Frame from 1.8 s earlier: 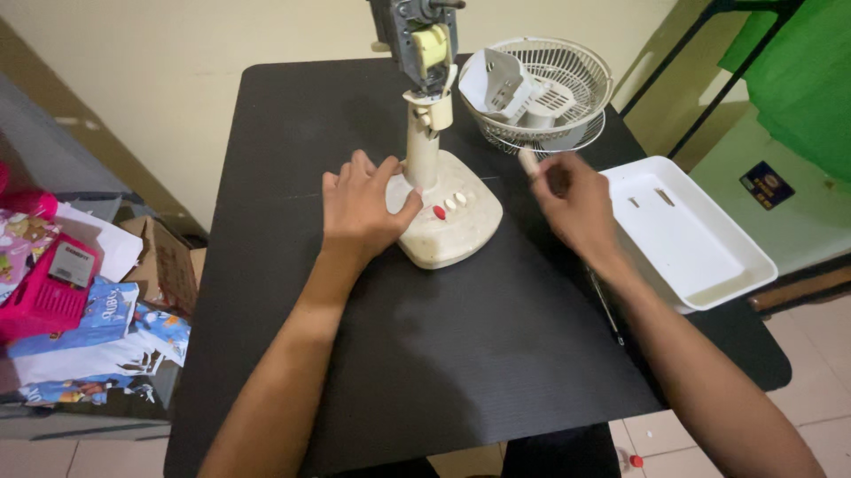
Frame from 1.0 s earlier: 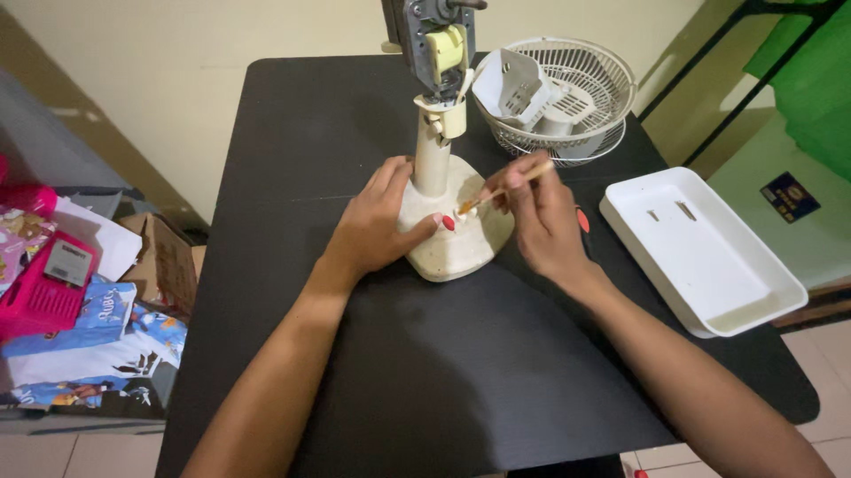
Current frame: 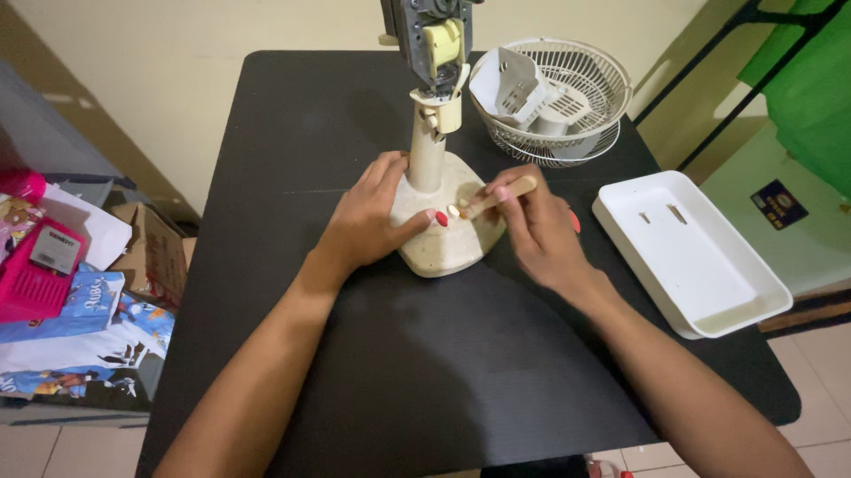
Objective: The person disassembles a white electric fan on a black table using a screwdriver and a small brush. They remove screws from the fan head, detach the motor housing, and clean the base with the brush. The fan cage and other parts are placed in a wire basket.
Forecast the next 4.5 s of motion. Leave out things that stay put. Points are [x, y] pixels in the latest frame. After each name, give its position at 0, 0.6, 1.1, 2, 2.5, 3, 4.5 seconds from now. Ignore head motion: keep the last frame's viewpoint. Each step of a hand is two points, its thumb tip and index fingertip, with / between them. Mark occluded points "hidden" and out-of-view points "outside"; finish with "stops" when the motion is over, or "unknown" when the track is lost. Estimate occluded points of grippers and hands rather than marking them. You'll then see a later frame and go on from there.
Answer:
small wooden-handled brush: [495, 199] [478, 208] [494, 194] [491, 184] [528, 170] [531, 175] [505, 202]
right hand: [504, 187]/[497, 183] [490, 211]/[483, 199] [505, 187]/[501, 178] [519, 172]/[493, 171] [546, 152]/[522, 161] [538, 162]/[525, 174] [508, 192]/[504, 198]

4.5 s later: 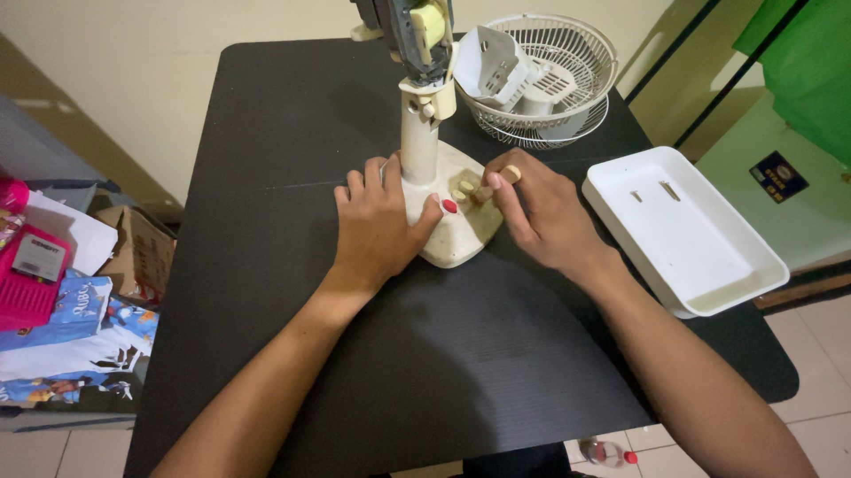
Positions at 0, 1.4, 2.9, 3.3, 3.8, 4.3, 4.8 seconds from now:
white fan body with exposed motor: [419, 137] [419, 133] [419, 133] [421, 133] [425, 139] [429, 146] [437, 152]
small wooden-handled brush: [489, 187] [493, 188] [476, 191] [471, 201] [479, 196] [483, 182] [459, 198]
left hand: [434, 200]/[394, 156] [433, 198]/[395, 155] [422, 193]/[395, 154] [401, 184]/[397, 153] [409, 190]/[396, 168] [416, 196]/[395, 181] [406, 194]/[396, 185]
right hand: [492, 177]/[489, 184] [502, 170]/[500, 171] [484, 187]/[474, 186] [482, 196]/[473, 186] [479, 195]/[472, 185] [487, 180]/[479, 176] [470, 195]/[457, 195]

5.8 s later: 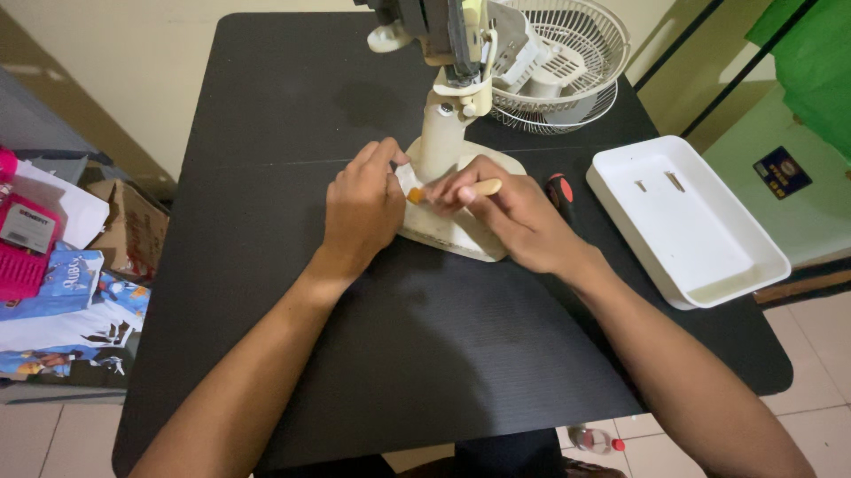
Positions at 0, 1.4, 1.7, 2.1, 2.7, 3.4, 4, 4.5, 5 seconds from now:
small wooden-handled brush: [453, 191] [539, 144] [544, 149] [525, 141] [516, 146] [475, 179] [476, 170] [456, 173] [460, 175]
left hand: [385, 170]/[398, 161] [387, 171]/[399, 159] [385, 172]/[399, 160] [387, 172]/[399, 161] [387, 170]/[399, 156] [431, 164]/[415, 126] [436, 169]/[416, 125] [437, 172]/[416, 126] [439, 176]/[415, 121]
right hand: [465, 190]/[454, 201] [551, 114]/[532, 134] [561, 112]/[539, 132] [548, 117]/[527, 136] [541, 128]/[525, 140] [501, 195]/[502, 182] [520, 186]/[518, 173] [507, 180]/[502, 174] [489, 194]/[482, 191]

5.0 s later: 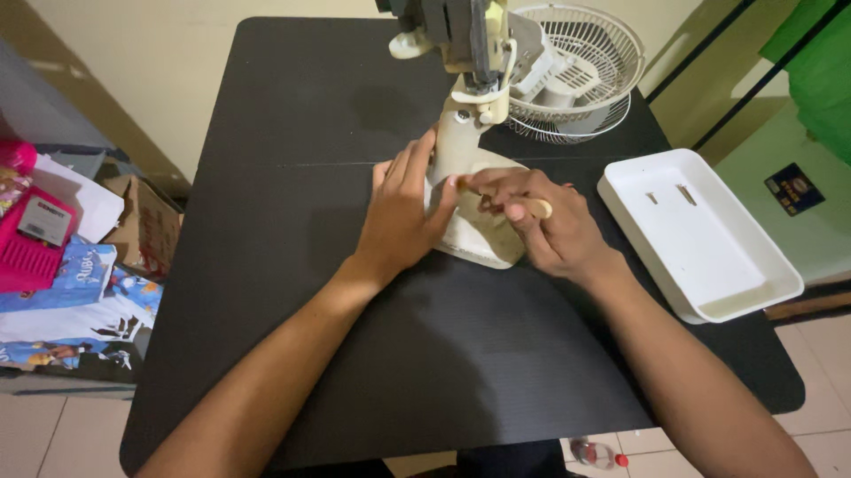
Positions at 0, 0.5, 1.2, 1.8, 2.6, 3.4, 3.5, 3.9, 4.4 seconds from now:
white fan body with exposed motor: [457, 141] [458, 146] [458, 143] [438, 141] [440, 139] [441, 134] stops
small wooden-handled brush: [503, 195] [545, 176] [589, 228] [596, 246] stops
left hand: [454, 184]/[433, 128] [464, 201]/[434, 127] [469, 190]/[435, 131] [448, 184]/[425, 122] [450, 183]/[425, 123] stops
right hand: [506, 204]/[498, 201] [523, 170]/[522, 162] [550, 182]/[555, 172] [534, 176]/[548, 175] [522, 176]/[533, 182] [519, 176]/[521, 180] stops

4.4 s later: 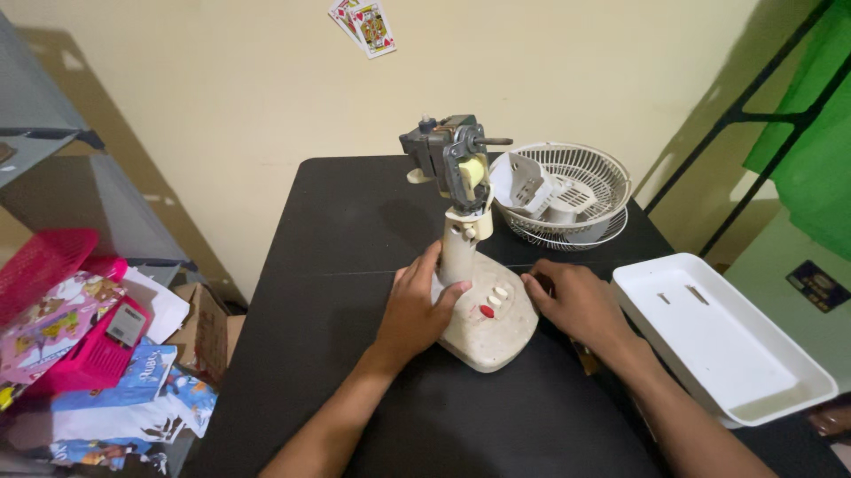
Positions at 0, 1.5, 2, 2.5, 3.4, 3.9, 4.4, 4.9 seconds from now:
white fan body with exposed motor: [457, 250] [452, 242] [451, 242] [438, 222] [438, 224] [434, 220] [429, 215] [435, 206]
white plastic motor housing: [523, 185] [523, 183] [535, 128] [557, 192] [563, 212] [556, 189] [553, 171] [568, 150]
left hand: [467, 284]/[441, 240] [464, 276]/[436, 238] [462, 271]/[433, 229] [461, 246]/[429, 225] [417, 145]/[466, 182] [388, 139]/[444, 151] [393, 143]/[430, 179] [396, 146]/[434, 160]
right hand: [525, 279]/[531, 280] [506, 214]/[542, 158] [527, 138]/[569, 80] [557, 212]/[563, 136] [586, 250]/[547, 170] [583, 227]/[556, 147] [573, 204]/[564, 134] [581, 189]/[581, 116]

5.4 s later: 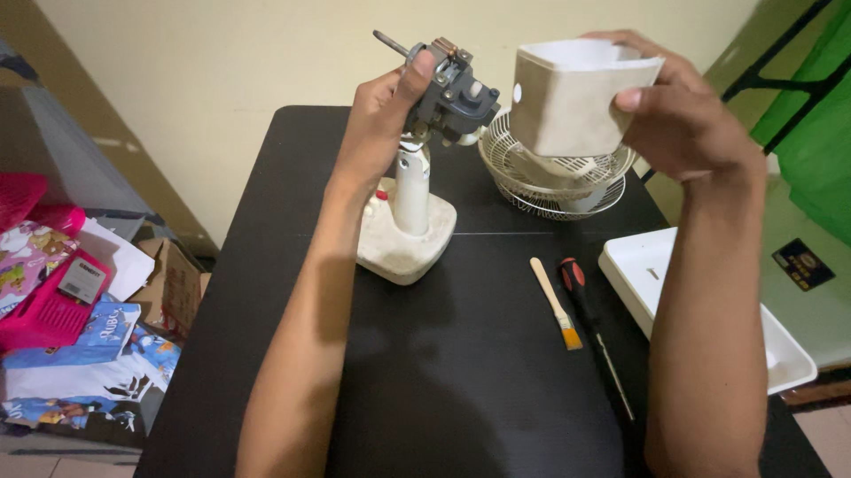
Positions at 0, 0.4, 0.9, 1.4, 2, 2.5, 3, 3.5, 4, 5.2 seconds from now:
white plastic motor housing: [580, 98] [572, 80] [543, 67] [533, 64] [494, 85] [461, 99] [455, 94] [448, 93] [452, 97] [462, 108]
left hand: [417, 68]/[447, 93] [345, 54]/[418, 79] [347, 52]/[424, 76] [363, 57]/[423, 78] [381, 62]/[422, 88] [390, 62]/[433, 77] [379, 57]/[433, 78] [377, 53]/[432, 71] [382, 54]/[434, 74] [404, 66]/[436, 80]
right hand: [619, 98]/[585, 52] [613, 35]/[550, 67] [573, 75]/[530, 68] [602, 43]/[490, 69] [535, 72]/[501, 63] [499, 78]/[492, 65] [492, 80]/[499, 60] [460, 110]/[474, 42] [460, 156]/[486, 55] [466, 166]/[492, 62]

